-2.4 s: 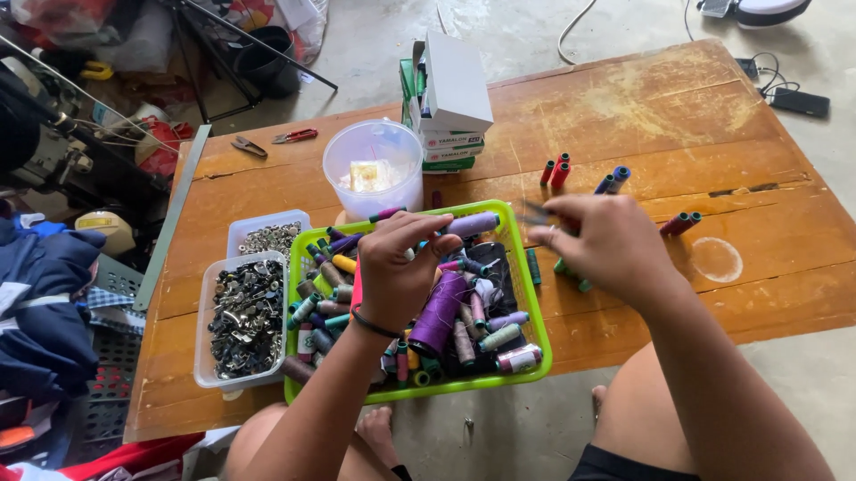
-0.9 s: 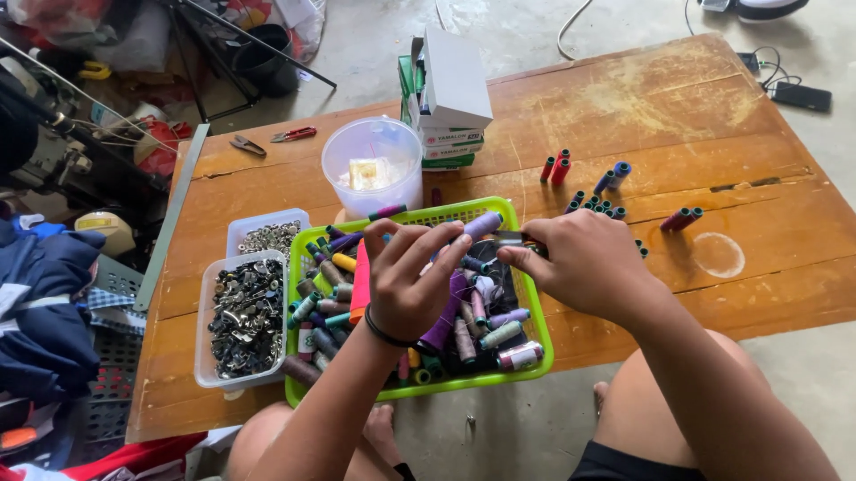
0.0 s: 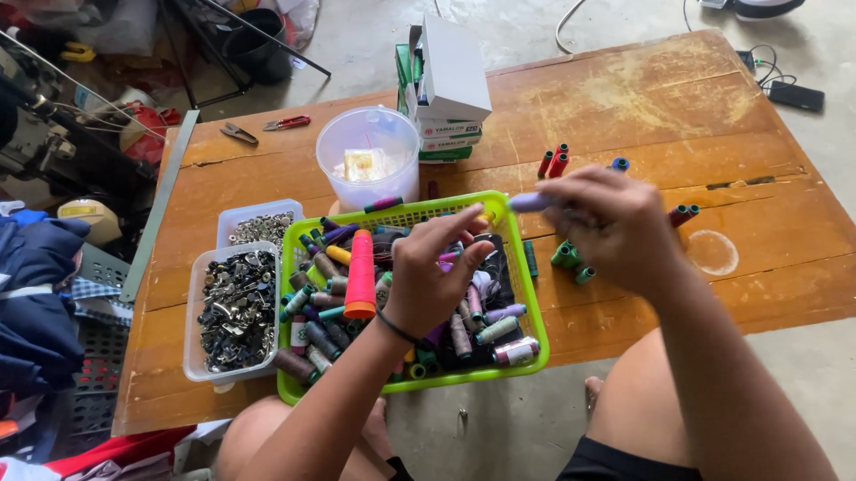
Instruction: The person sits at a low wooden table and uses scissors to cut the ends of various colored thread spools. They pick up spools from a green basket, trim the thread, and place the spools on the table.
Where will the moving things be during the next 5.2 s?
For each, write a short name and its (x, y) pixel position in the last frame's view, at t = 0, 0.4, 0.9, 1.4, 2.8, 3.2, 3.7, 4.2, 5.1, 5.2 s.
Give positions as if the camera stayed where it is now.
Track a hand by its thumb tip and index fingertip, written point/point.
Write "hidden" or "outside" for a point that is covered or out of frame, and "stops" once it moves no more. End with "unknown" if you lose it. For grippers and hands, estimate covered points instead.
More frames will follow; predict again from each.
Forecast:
thread snips: (575, 215) (558, 213) (550, 228) (547, 228) (518, 285) (544, 254) (559, 245) (552, 240) (569, 214) (571, 210)
lavender thread spool: (531, 202) (559, 223) (555, 244) (550, 247) (555, 241) stops
lavender thread spool: (504, 313) (504, 313) (504, 313) (504, 313) (498, 292) (494, 260) (497, 239) (497, 239) (570, 228) (574, 224)
left hand: (492, 242)/(484, 208) (492, 264)/(495, 254) (486, 268)/(490, 256) (486, 268)/(489, 255) (452, 240)/(460, 235) (502, 271)/(504, 244) (485, 243)/(479, 209) (486, 251)/(482, 225) (480, 269)/(490, 248) (481, 269)/(490, 248)
right hand: (544, 209)/(536, 187) (564, 229)/(573, 214) (559, 240)/(563, 228) (557, 238)/(565, 230) (526, 304)/(518, 287) (508, 265)/(505, 251) (515, 248)/(516, 241) (515, 247)/(507, 226) (577, 232)/(580, 214) (580, 227)/(583, 211)

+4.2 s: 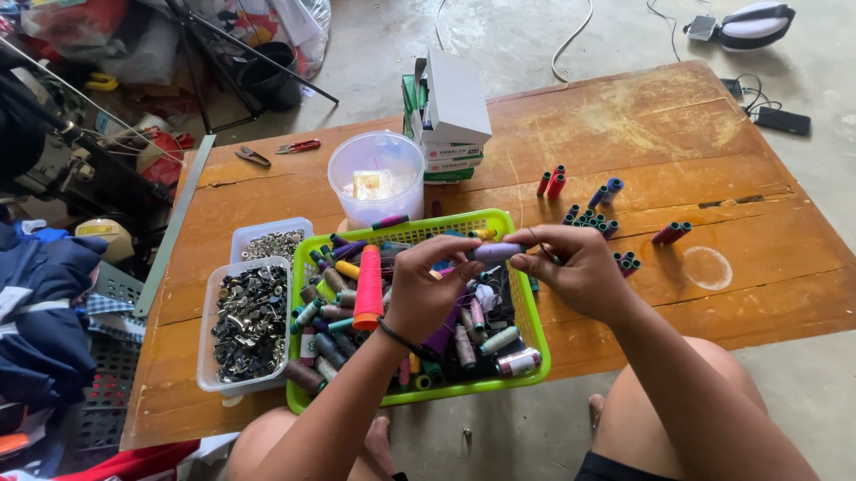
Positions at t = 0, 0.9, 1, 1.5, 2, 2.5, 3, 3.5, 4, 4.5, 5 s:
thread snips: (548, 251) (566, 229) (568, 225) (642, 201) (610, 220) (595, 231) (593, 223) (541, 239) (644, 194) (621, 210) (618, 214)
lavender thread spool: (553, 255) (553, 255) (553, 255) (553, 255) (553, 255) (553, 255) (553, 255) (552, 256) (634, 223) (615, 243) (611, 244)
lavender thread spool: (496, 251) (567, 242) (571, 239) (626, 221) (608, 238) (598, 252) stops
left hand: (486, 262)/(483, 238) (482, 282)/(490, 261) (482, 281)/(490, 261) (484, 281)/(487, 265) (482, 282)/(489, 265) (480, 283)/(487, 266) (480, 283)/(486, 265) (477, 282)/(484, 264) (480, 278)/(481, 263) (472, 277)/(477, 256) (470, 275)/(475, 255)
right hand: (514, 259)/(506, 239) (574, 246)/(576, 229) (577, 241)/(579, 226) (628, 219)/(645, 217) (612, 242)/(620, 229) (614, 239)/(609, 240) (605, 238)/(607, 232) (553, 253)/(553, 239) (620, 223)/(650, 214) (628, 241)/(630, 230) (624, 244)/(631, 234)

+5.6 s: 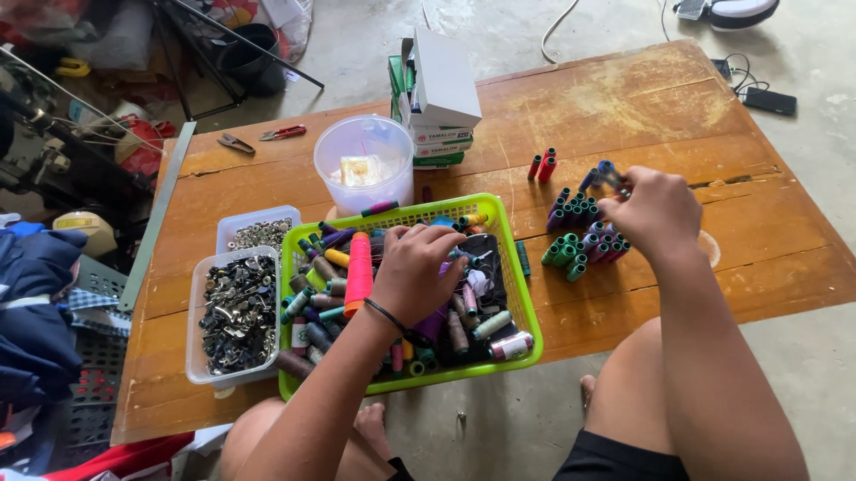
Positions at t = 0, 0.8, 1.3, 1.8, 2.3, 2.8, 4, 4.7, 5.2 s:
thread snips: (615, 182) (508, 278) (484, 225) (477, 224) (460, 234) (493, 250) (509, 224) (513, 233) (549, 216)
magenta thread spool: hidden hidden hidden hidden hidden hidden (468, 223) (465, 231) (489, 206)
pale green thread spool: (491, 325) (497, 298) (510, 288) stops
blue fabric scrap: (443, 223) (443, 223) (458, 237) (451, 223) (432, 225) (478, 239) stops
left hand: (464, 258)/(465, 243) (449, 262)/(443, 241) (459, 275)/(469, 268) (441, 230)/(442, 215) (409, 235)/(412, 215) (423, 254)/(418, 244) (459, 229)/(454, 203) (475, 239)/(472, 220) (448, 221)/(470, 242)
right hand: (607, 203)/(621, 198) (511, 300)/(486, 278) (477, 234)/(472, 217) (491, 234)/(472, 224) (456, 242)/(446, 232) (517, 266)/(507, 258) (483, 228)/(474, 211) (480, 235)/(476, 220) (508, 205)/(502, 193)

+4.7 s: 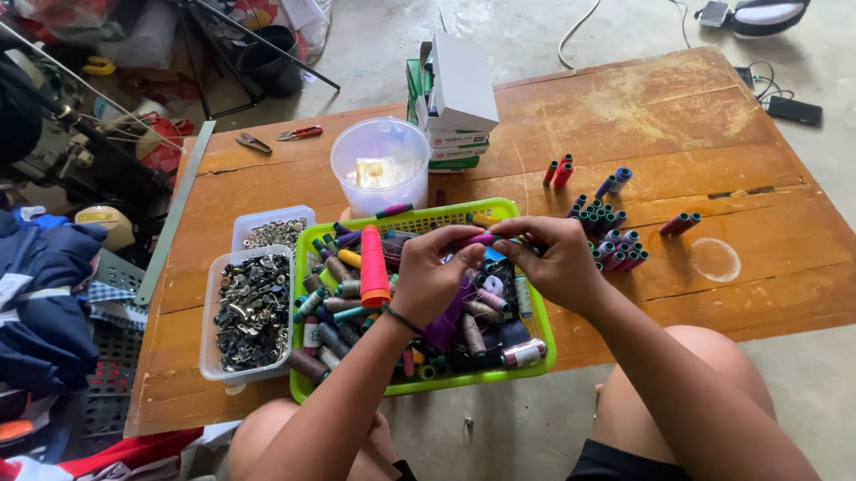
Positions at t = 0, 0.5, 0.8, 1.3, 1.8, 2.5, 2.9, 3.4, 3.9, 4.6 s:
thread snips: (527, 242) (564, 226) (570, 184) (554, 203) (555, 201) (530, 258) (565, 212) (553, 252) (571, 239) (567, 240)
magenta thread spool: (479, 239) (504, 215) (556, 191) (558, 221) (559, 224) (558, 215) hidden hidden hidden hidden
pale pink thread spool: (491, 299) (491, 299) (491, 299) (491, 299) (491, 299) (490, 271) (497, 226) (489, 244) (504, 230) (499, 242)
left hand: (488, 247)/(485, 228) (461, 227)/(483, 250) (456, 230)/(470, 243) (454, 232)/(465, 241) (452, 232)/(463, 238) (468, 237)/(475, 227) (487, 248)/(483, 251) (489, 257)/(482, 253) (432, 237)/(436, 184) (454, 220)/(462, 237)
right hand: (494, 243)/(490, 227) (523, 213)/(517, 201) (566, 190)/(569, 175) (563, 215)/(565, 204) (564, 210)/(570, 206) (515, 278)/(512, 266) (514, 240)/(522, 224) (511, 250)/(515, 245) (529, 238)/(535, 232) (522, 245)/(525, 235)

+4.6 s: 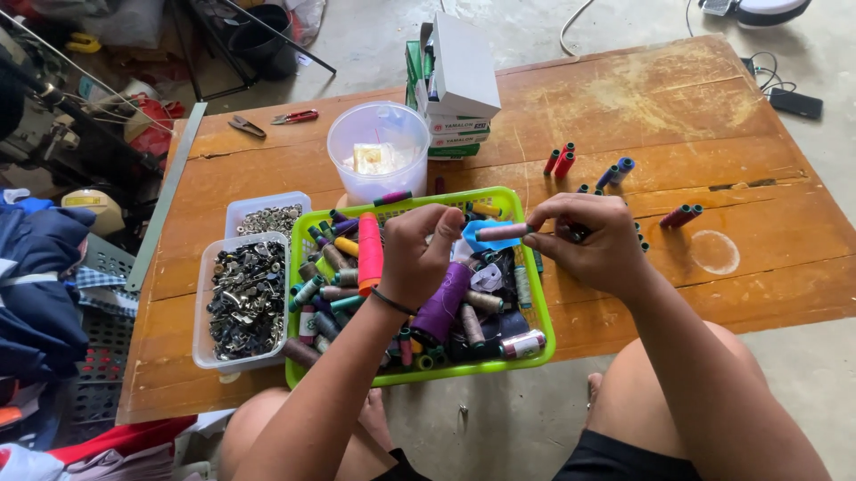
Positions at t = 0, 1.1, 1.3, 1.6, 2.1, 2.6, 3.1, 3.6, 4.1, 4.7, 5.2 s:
thread snips: (572, 231) (541, 218) (588, 200) (553, 233) (631, 184) (593, 207) (593, 210) (530, 231) (496, 219) (510, 239) (520, 246)
pale pink thread spool: (503, 232) (495, 226) (499, 223) (498, 233) (613, 200) (601, 228) (602, 232) hidden hidden hidden hidden
blue fabric scrap: (490, 237) (490, 237) (490, 237) (490, 237) (490, 237) (490, 237) (490, 237) (490, 237) (478, 231) (413, 186) (441, 221)
large black thread cone: (499, 265) (499, 265) (499, 265) (499, 265) (499, 265) (499, 265) (499, 265) (499, 265) (499, 265) (499, 265) (491, 243)
left hand: (456, 210)/(464, 227) (476, 227)/(473, 223) (478, 227)/(478, 221) (497, 240)/(500, 231) (505, 259)/(497, 266) (566, 319)/(571, 277) (563, 318)/(559, 282) (478, 263)/(480, 238) (482, 256)/(482, 215) (404, 190)/(409, 193) (516, 285)/(503, 192)
right hand: (525, 235)/(529, 226) (532, 233)/(533, 217) (551, 205)/(545, 195) (508, 238)/(507, 225) (614, 200)/(630, 193) (604, 221)/(606, 213) (608, 223)/(607, 222) (507, 247)/(505, 223) (478, 239)/(475, 225) (506, 264)/(506, 235) (492, 265)/(504, 241)

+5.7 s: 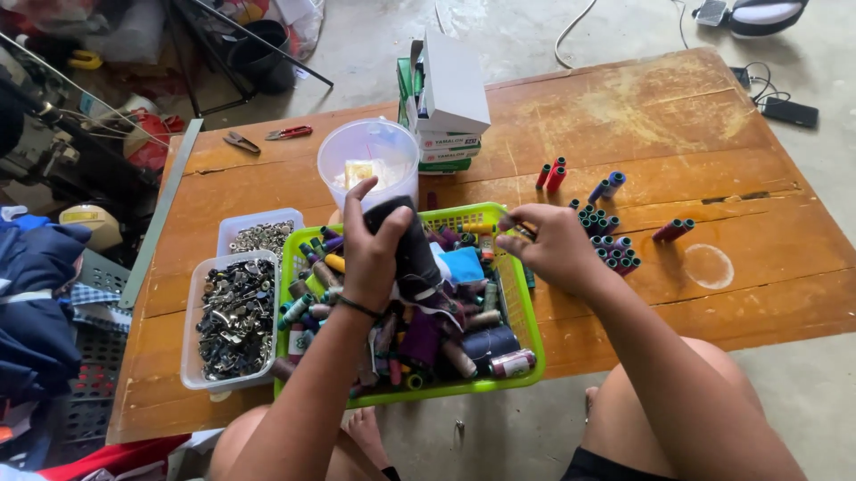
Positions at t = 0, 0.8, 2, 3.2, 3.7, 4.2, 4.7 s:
thread snips: (522, 228) (469, 237) (530, 233) (566, 224) (574, 210) (540, 234) (541, 243)
pale green thread spool: (491, 297) hidden hidden (511, 229) (536, 217) (548, 251) (546, 261)
large black thread cone: (405, 244) (417, 243) (461, 252) (493, 266) stops
left hand: (415, 206)/(381, 177) (427, 268)/(425, 201) (453, 231)/(452, 201) (465, 222)/(477, 248) (479, 236)/(475, 211) (462, 231)/(463, 214) (460, 229)/(464, 218)
right hand: (499, 241)/(500, 228) (480, 258)/(467, 246) (528, 257)/(529, 241) (525, 238)/(522, 219) (547, 223)/(552, 206) (554, 250)/(555, 238) (556, 256)/(558, 246)

